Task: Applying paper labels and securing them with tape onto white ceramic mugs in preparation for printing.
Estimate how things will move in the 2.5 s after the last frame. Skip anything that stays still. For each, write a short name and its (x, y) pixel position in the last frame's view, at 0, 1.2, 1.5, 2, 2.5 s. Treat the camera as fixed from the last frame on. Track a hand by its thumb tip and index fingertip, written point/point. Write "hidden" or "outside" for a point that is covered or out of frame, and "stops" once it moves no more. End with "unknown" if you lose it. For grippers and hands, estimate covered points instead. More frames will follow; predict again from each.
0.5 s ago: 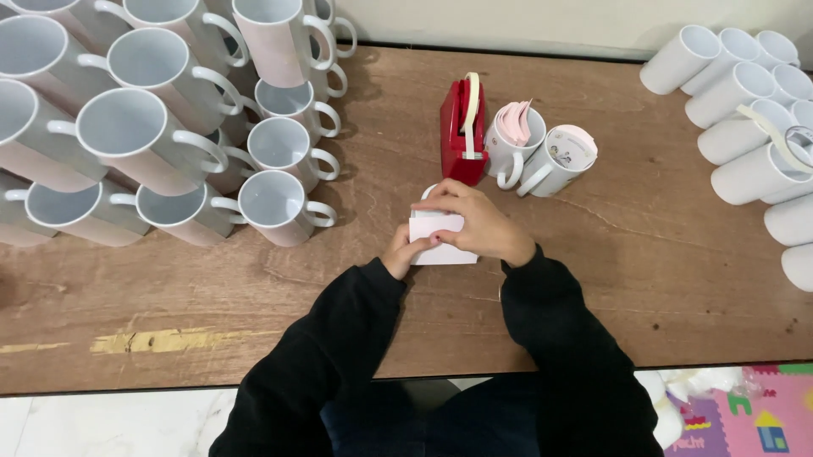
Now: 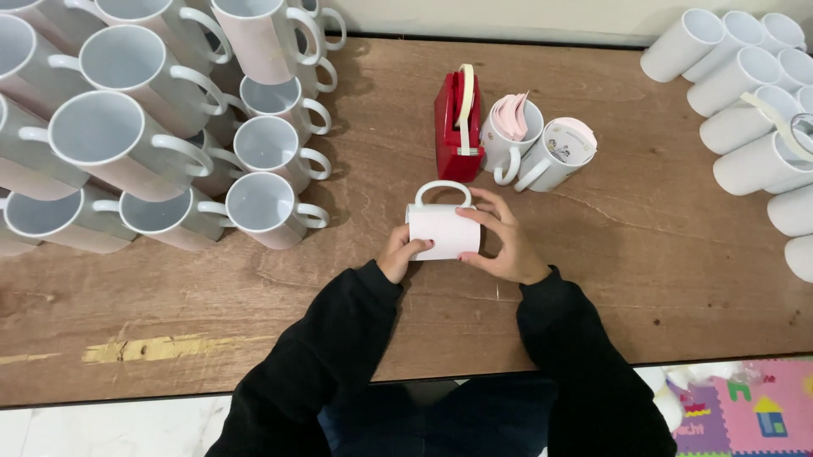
left hand: (435, 242)/(432, 241) (452, 253)/(445, 209) (449, 255)/(443, 211) stops
right hand: (457, 257)/(457, 210) (474, 236)/(476, 187) (471, 241)/(471, 196) (471, 242)/(469, 203) (474, 236)/(468, 206)

